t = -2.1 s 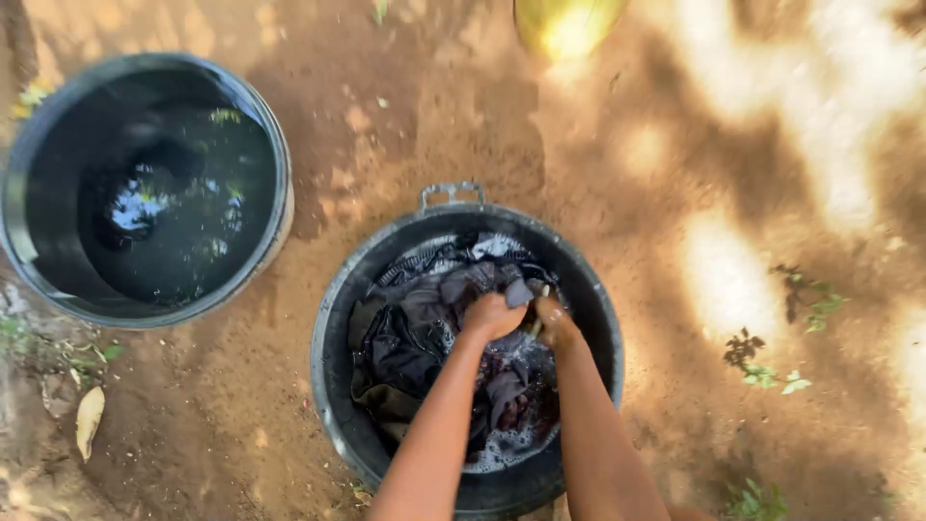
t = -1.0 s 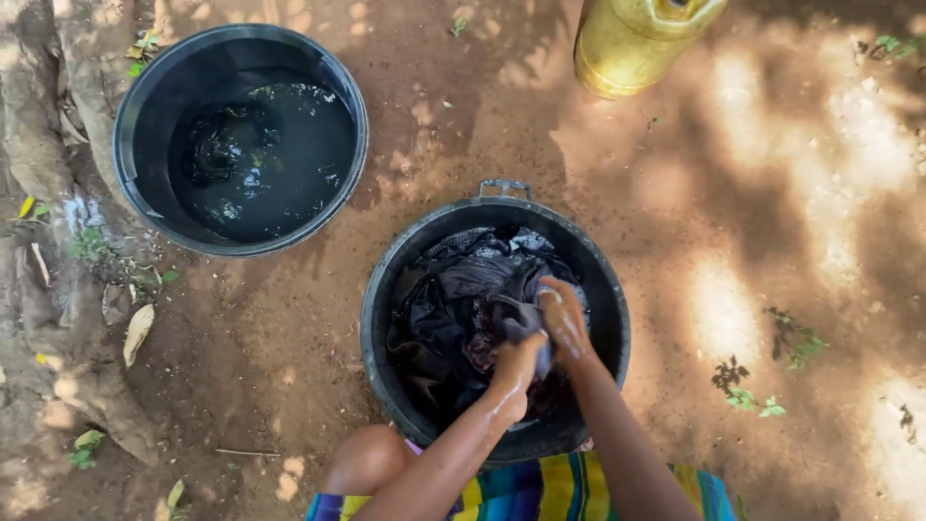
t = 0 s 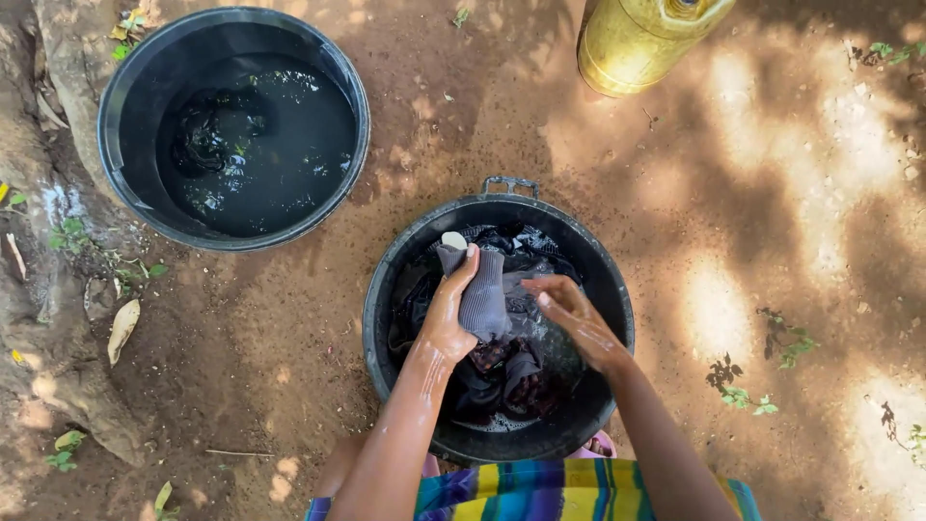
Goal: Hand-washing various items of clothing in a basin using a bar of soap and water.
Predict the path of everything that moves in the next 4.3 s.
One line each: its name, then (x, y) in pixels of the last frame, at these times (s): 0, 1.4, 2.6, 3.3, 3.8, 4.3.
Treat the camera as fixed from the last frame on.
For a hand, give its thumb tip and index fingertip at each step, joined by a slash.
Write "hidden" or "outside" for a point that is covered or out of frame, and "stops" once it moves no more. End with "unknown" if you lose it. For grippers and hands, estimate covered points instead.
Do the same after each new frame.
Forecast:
grey ribbed garment: (482, 294) (529, 300) (528, 310) (540, 311) (559, 287) (532, 321)
left hand: (483, 243)/(487, 262) (510, 289)/(529, 284) (524, 281)/(526, 278) (476, 238)/(496, 232) (541, 273)/(525, 266) (526, 290)/(541, 307)
right hand: (537, 297)/(543, 298) (531, 309)/(540, 318) (535, 269)/(552, 291) (564, 333)/(573, 316) (585, 280)/(581, 246) (544, 276)/(555, 299)

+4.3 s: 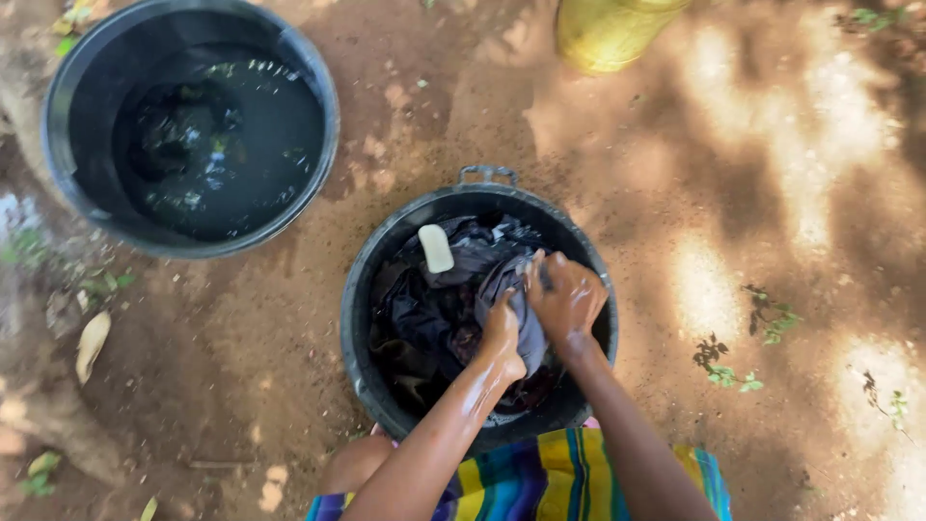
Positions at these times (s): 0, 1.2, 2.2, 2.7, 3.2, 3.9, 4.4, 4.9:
grey ribbed garment: (518, 307) (511, 278) (516, 282) (497, 281) (508, 278) (525, 289) (521, 278) (515, 291)
left hand: (511, 275)/(527, 291) (463, 213)/(478, 223) (512, 284)/(518, 294) (460, 224)/(465, 246) (471, 227)/(531, 242) (524, 272)/(530, 286) (564, 303)/(560, 317) (510, 265)/(525, 286)
right hand: (527, 260)/(540, 283) (573, 297)/(579, 287) (541, 234)/(539, 269) (520, 332)/(527, 261) (491, 317)/(514, 219) (531, 262)/(549, 253) (527, 291)/(534, 267) (528, 258)/(534, 277)

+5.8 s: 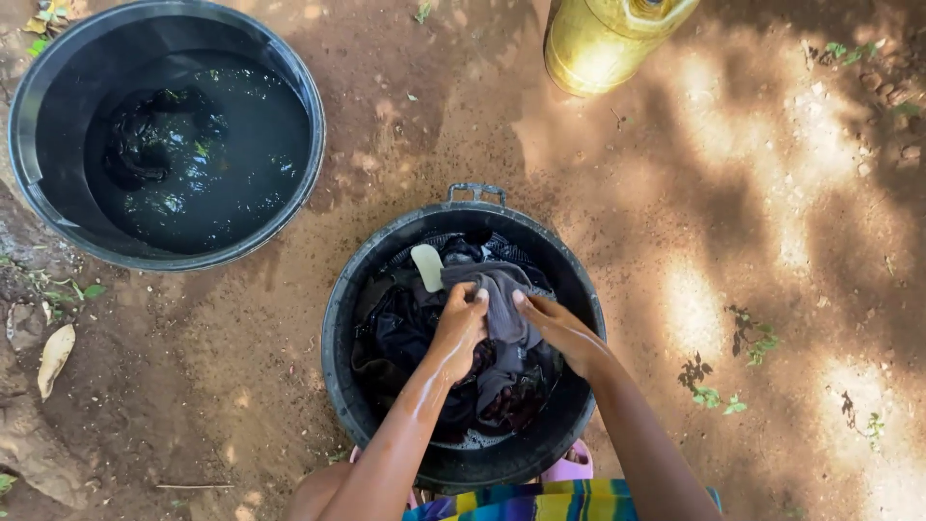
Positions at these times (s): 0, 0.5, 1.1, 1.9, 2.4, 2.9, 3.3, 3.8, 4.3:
grey ribbed garment: (501, 308) (489, 317) (480, 307) (492, 310) (496, 314) (497, 317) (509, 338) (503, 337) (505, 327)
left hand: (482, 287)/(482, 283) (496, 275)/(491, 271) (469, 256)/(457, 258) (496, 302)/(500, 316) (530, 317)/(523, 312) (484, 307)/(494, 329) (503, 314)/(507, 323) (519, 309)/(513, 337) (498, 312)/(511, 326)
right hand: (518, 287)/(518, 290) (498, 316)/(486, 288) (520, 312)/(529, 312) (503, 305)/(503, 294) (515, 302)/(514, 295) (473, 330)/(494, 350) (516, 283)/(531, 320) (505, 324)/(510, 304) (474, 344)/(494, 373)

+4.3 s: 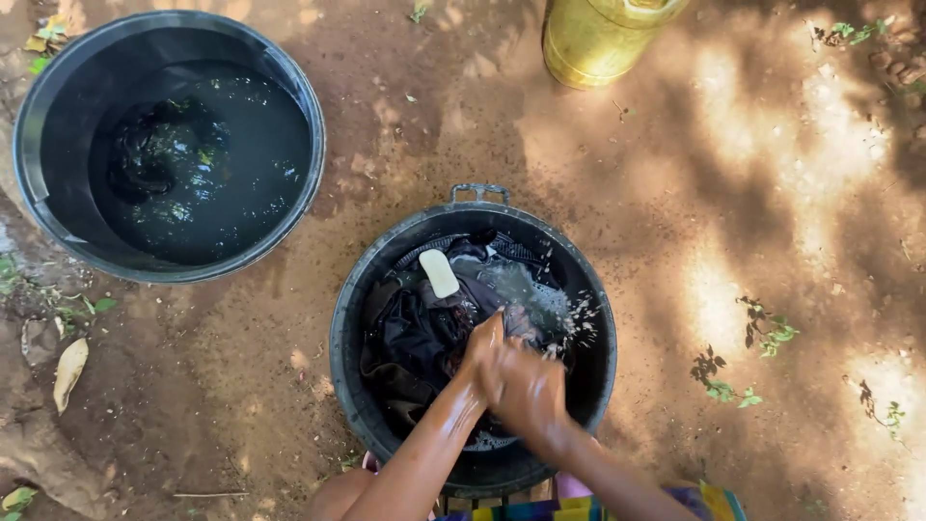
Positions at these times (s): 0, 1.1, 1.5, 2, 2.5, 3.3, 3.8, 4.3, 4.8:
grey ribbed garment: (511, 330) (483, 315) (499, 312) (511, 328) (516, 334) (503, 342) (514, 348) (519, 341) (512, 346)
left hand: (504, 314)/(517, 329) (469, 271)/(491, 290) (484, 278)/(487, 308) (510, 277)/(497, 273) (523, 284)/(491, 289) (491, 294)/(511, 323) (500, 301)/(506, 322) (489, 275)/(488, 321) (496, 274)/(493, 280)
right hand: (480, 348)/(500, 377) (456, 374)/(475, 370) (480, 336)/(496, 358) (520, 277)/(507, 270) (552, 267)/(549, 259) (502, 306)/(508, 319) (496, 306)/(504, 322) (512, 275)/(523, 288) (504, 279)/(503, 291)

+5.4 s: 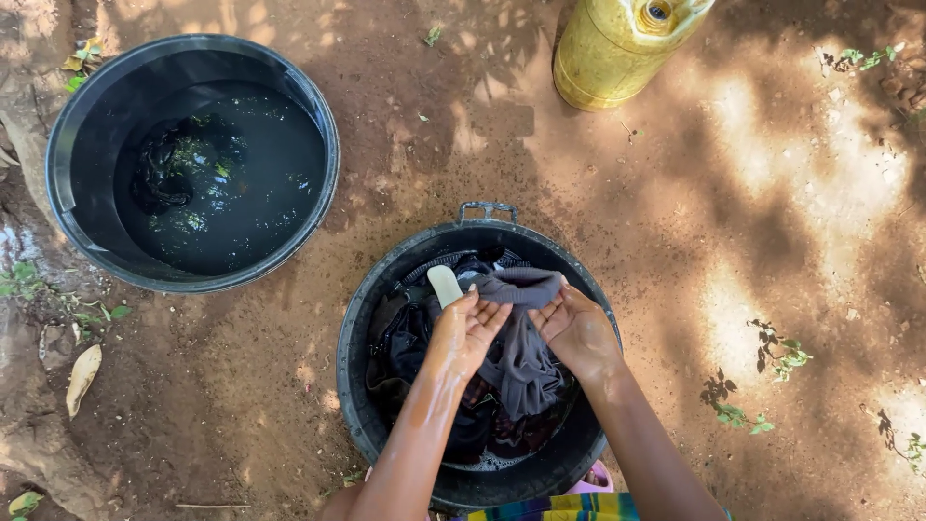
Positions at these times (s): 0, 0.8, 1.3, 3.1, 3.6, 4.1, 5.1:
white bar of soap: (444, 285) (444, 285) (444, 285) (444, 285) (472, 269) (571, 327) (570, 339)
grey ribbed garment: (522, 336) (518, 334) (521, 341) (522, 318) (502, 321) (481, 317) (500, 367)
left hand: (478, 288)/(480, 290) (457, 263)/(475, 293) (496, 298)/(494, 336) (517, 308)/(514, 301) (465, 285)/(474, 289) (469, 298)/(483, 307) (543, 355)/(559, 355)
right hand: (558, 281)/(555, 286) (564, 268)/(543, 283) (508, 343)/(496, 321) (511, 278)/(514, 290) (498, 272)/(503, 266) (538, 319)/(563, 311) (565, 333)/(573, 336)

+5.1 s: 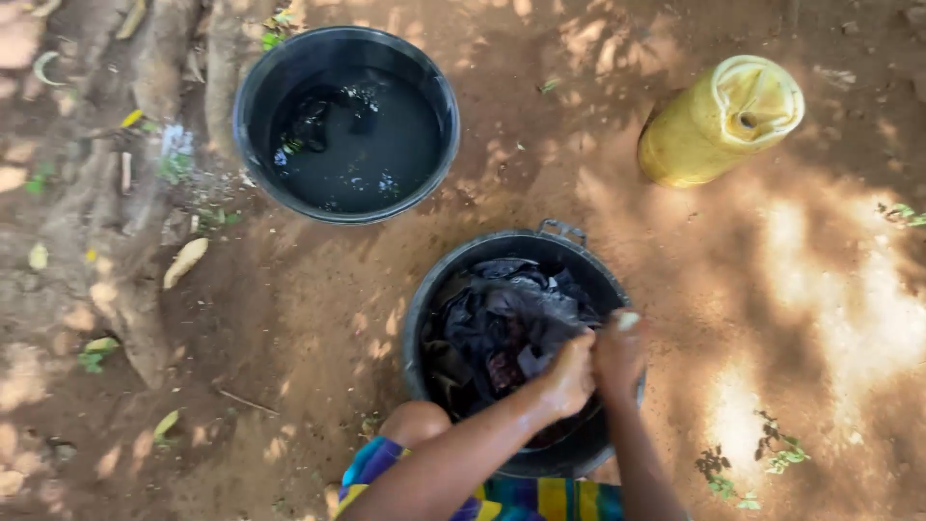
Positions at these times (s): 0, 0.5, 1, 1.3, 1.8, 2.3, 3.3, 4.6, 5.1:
white bar of soap: (627, 321) (634, 322) (643, 323) (681, 331) (709, 318) (670, 303) (681, 296) (676, 288) (581, 273)
grey ribbed garment: (557, 333) (603, 344) (595, 348) (614, 349) (589, 344) (584, 330) (610, 353) (593, 336) (596, 342)
left hand: (596, 332)/(611, 336) (598, 323)/(598, 330) (621, 327)/(622, 342) (637, 305)/(635, 309) (658, 324)/(663, 315) (632, 322)/(641, 306) (629, 288)/(630, 287) (596, 290)/(620, 300) (563, 267)/(578, 273)
right hand: (618, 322)/(623, 329) (633, 314)/(631, 322) (621, 306)/(616, 313) (643, 314)/(656, 313) (695, 320)/(703, 302) (642, 300)/(655, 273) (651, 275)/(641, 285) (644, 273)/(637, 265) (558, 293)/(552, 285)

